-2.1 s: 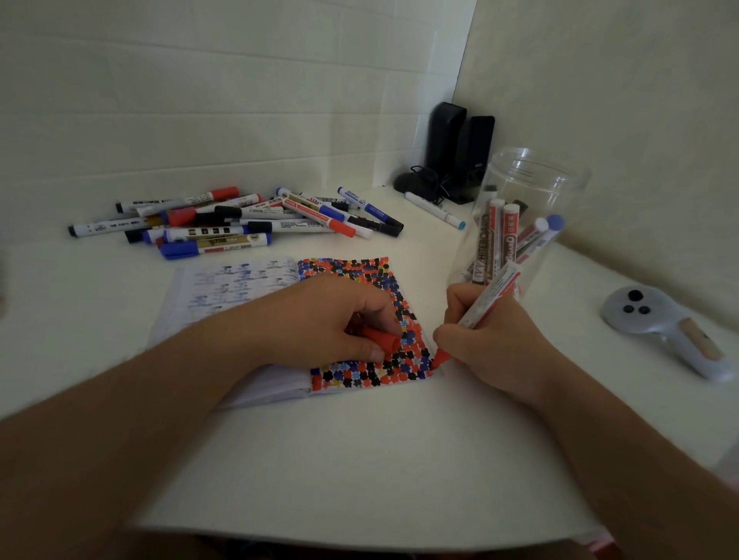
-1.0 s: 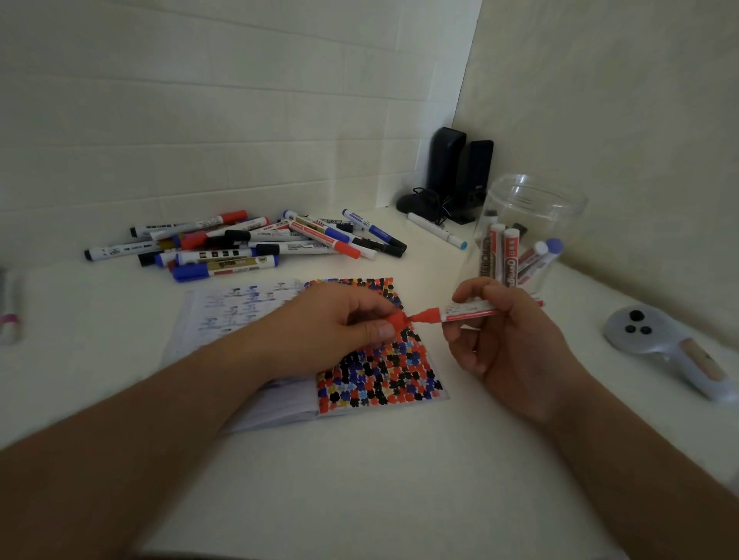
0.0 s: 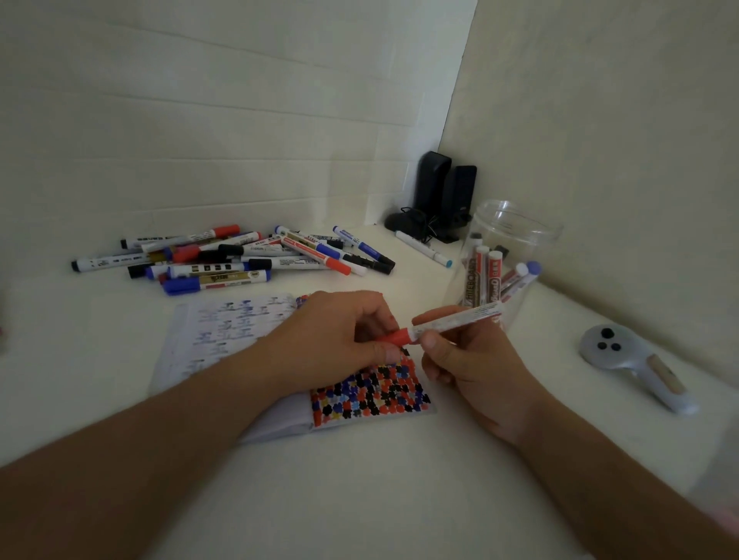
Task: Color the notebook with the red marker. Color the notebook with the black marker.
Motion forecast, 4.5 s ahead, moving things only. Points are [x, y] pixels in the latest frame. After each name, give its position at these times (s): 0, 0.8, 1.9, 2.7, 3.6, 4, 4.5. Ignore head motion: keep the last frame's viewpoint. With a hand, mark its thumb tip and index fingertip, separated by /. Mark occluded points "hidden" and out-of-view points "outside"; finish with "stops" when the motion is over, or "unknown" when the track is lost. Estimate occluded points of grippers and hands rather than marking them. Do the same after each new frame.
white marker with red tip: [445, 324] [554, 221] hidden [513, 268] stops
red marker cap: [395, 338] [572, 189] hidden hidden hidden hidden hidden
white marker with black tip: [257, 251] [257, 251] [256, 251] [417, 297] [413, 306] [415, 305] [479, 314]
black marker cap: [231, 249] [231, 249] [226, 253] hidden hidden hidden [350, 317]
left hand: [401, 354]/[397, 332] [368, 329]/[370, 317] [234, 256]/[223, 234] [359, 310]/[371, 305] [392, 321]/[382, 322] [398, 350]/[379, 305] [361, 325]/[364, 307]
right hand: [423, 332]/[417, 330] [557, 207]/[558, 178] [454, 217]/[466, 263] [384, 281]/[376, 292] [377, 303]/[393, 316] [383, 298]/[391, 306] [423, 337]/[444, 329]

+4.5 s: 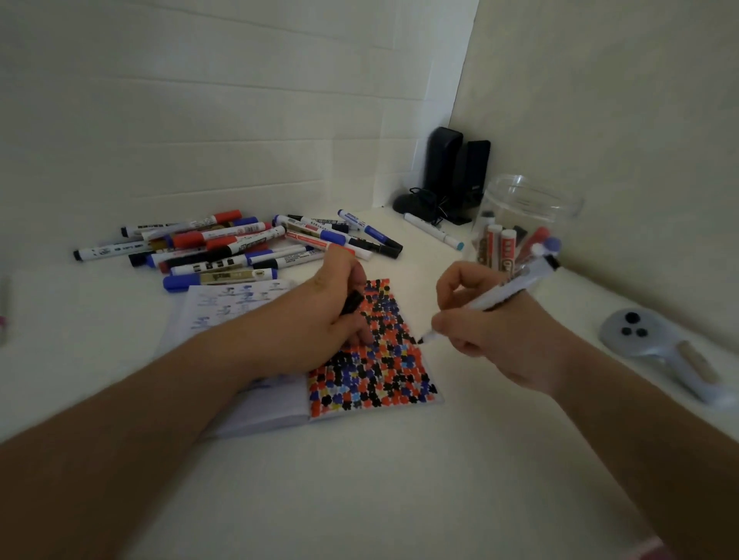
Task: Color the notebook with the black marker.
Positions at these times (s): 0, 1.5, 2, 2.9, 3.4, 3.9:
white marker with black tip: [490, 299] [494, 351] [494, 349] [429, 230] [398, 254] [393, 257]
black marker cap: [351, 304] [377, 361] [376, 361] [327, 255] [319, 246] [327, 252]
left hand: [363, 312]/[366, 293] [385, 372]/[403, 352] [385, 371]/[403, 352] [320, 260]/[350, 248] [312, 255]/[323, 248] [318, 261]/[325, 251]
right hand: [428, 324]/[450, 315] [448, 369]/[475, 371] [444, 368]/[477, 371] [393, 243]/[400, 239] [396, 258]/[395, 261] [388, 258]/[386, 259]

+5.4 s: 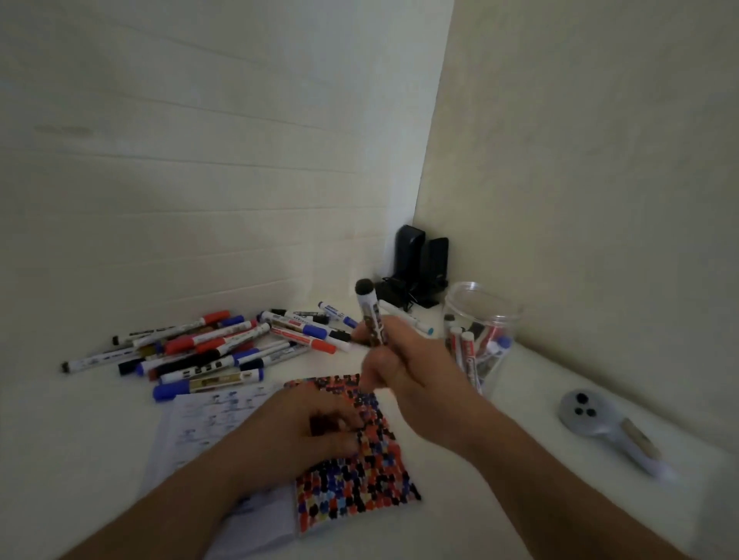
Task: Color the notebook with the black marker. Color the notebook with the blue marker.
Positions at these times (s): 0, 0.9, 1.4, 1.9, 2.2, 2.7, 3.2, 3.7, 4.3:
white marker with black tip: [374, 323] [471, 316] hidden hidden hidden hidden hidden hidden hidden
blue marker with gold label: [211, 383] [211, 383] [211, 383] [211, 383] [211, 383] [223, 380] [234, 377] [306, 300] [336, 367]
left hand: [361, 442]/[368, 430] [367, 453]/[370, 409] [314, 390]/[309, 368] [324, 395]/[308, 367] [312, 390]/[311, 371] [198, 295]/[214, 298] [242, 372]/[234, 371] [303, 296]/[312, 300] [322, 375]/[338, 359]
right hand: [373, 340]/[350, 341] [470, 295]/[466, 300] [373, 312]/[359, 312] [344, 381]/[335, 371] [341, 353]/[343, 357] [240, 526]/[217, 475] [237, 521]/[217, 477] [319, 380]/[312, 370] [338, 343]/[317, 346]

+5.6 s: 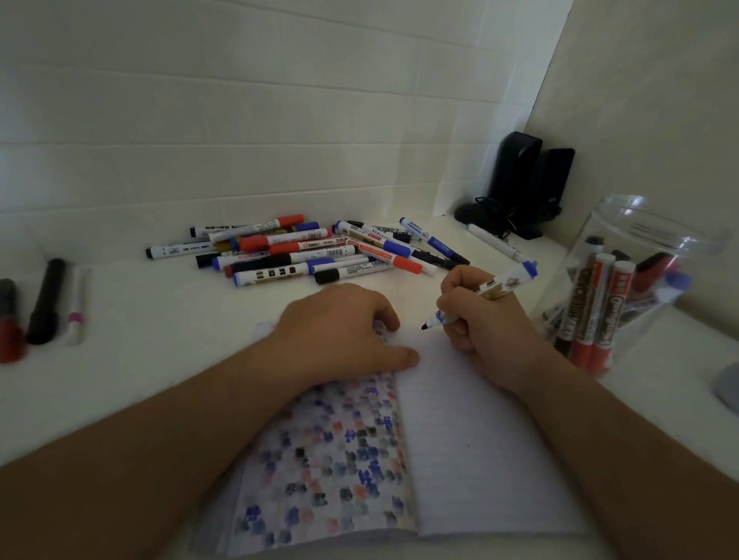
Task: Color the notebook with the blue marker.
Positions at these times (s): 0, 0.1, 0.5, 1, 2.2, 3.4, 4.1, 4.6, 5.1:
blue marker with gold label: [482, 296] [478, 296] [474, 293] [441, 293] [437, 296] [460, 279] [462, 270] [423, 278] [402, 278]
blue marker cap: hidden hidden [351, 334] hidden hidden [345, 311] [366, 277] [368, 290] [370, 287]
left hand: [425, 356]/[399, 325] [411, 347]/[393, 323] [402, 364]/[407, 344] [400, 372]/[416, 347] [402, 366]/[414, 343] [399, 317]/[392, 323] [378, 281]/[378, 272] [397, 284]/[386, 278] [375, 236]/[377, 255]
right hand: [438, 301]/[449, 301] [433, 305]/[445, 305] [428, 302]/[444, 305] [407, 298]/[418, 305] [407, 306]/[422, 308] [418, 267]/[438, 279] [449, 259]/[439, 266] [418, 267]/[422, 247] [407, 259]/[419, 263]

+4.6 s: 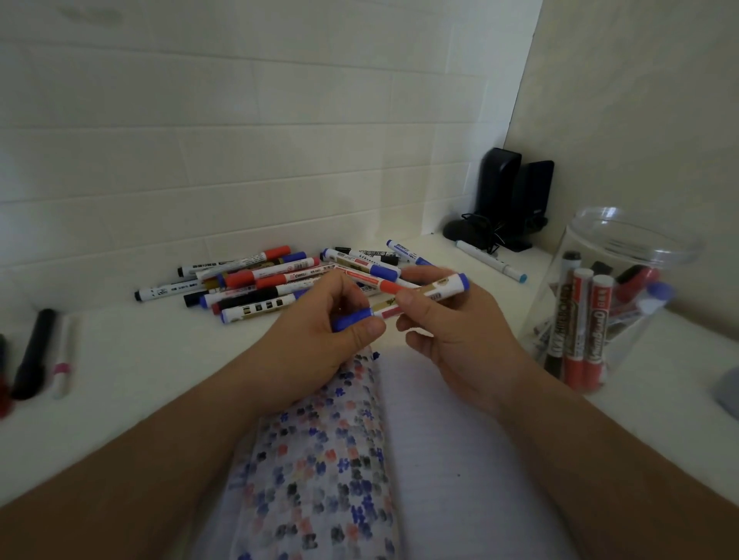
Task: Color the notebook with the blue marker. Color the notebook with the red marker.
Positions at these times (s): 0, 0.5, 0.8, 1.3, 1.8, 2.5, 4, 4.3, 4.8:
blue marker with gold label: [404, 304] [383, 306] [404, 300] [718, 131] [611, 334] stops
blue marker cap: [351, 320] [351, 318] [434, 285] [642, 203] [599, 375] stops
slim white marker with red label: [369, 281] [369, 281] [369, 281] [369, 281] [369, 281] [375, 282] [437, 324] [474, 303] [427, 316]
slim red marker cap: [390, 288] [390, 288] [390, 288] [390, 288] [390, 288] [395, 289] [384, 339] hidden hidden
left hand: [378, 313]/[366, 307] [348, 270]/[353, 287] [373, 289]/[373, 296] [411, 407]/[412, 342] [393, 369]/[398, 337] [340, 300]/[348, 285] [408, 337]/[408, 309] [395, 377]/[363, 349] [388, 378]/[368, 344]
right hand: [397, 295]/[400, 273] [384, 288]/[398, 290] [392, 283]/[415, 276] [708, 107]/outside [617, 214]/[637, 291] [383, 286]/[396, 264] [415, 293]/[387, 295] [420, 301]/[426, 307] [394, 326]/[409, 330]

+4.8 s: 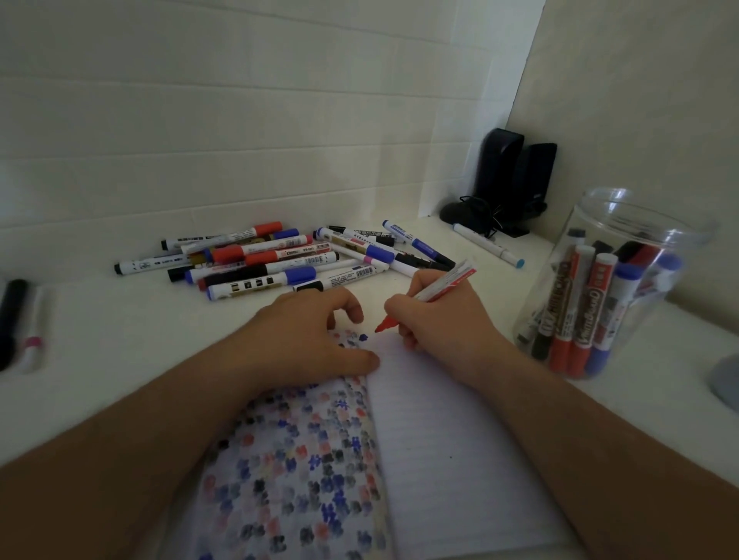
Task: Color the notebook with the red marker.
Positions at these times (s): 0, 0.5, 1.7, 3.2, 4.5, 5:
slim white marker with red label: [425, 297] [415, 303] [418, 303] [434, 285] [414, 275] [178, 287]
left hand: [382, 359]/[362, 324] [386, 361]/[370, 331] [386, 360]/[368, 332] [356, 304]/[356, 280] [361, 289]/[370, 276] [166, 310]/[185, 311]
right hand: [390, 307]/[406, 311] [383, 316]/[398, 319] [385, 319]/[400, 322] [425, 278]/[416, 279] [405, 261]/[380, 282] [306, 425]/[302, 373]

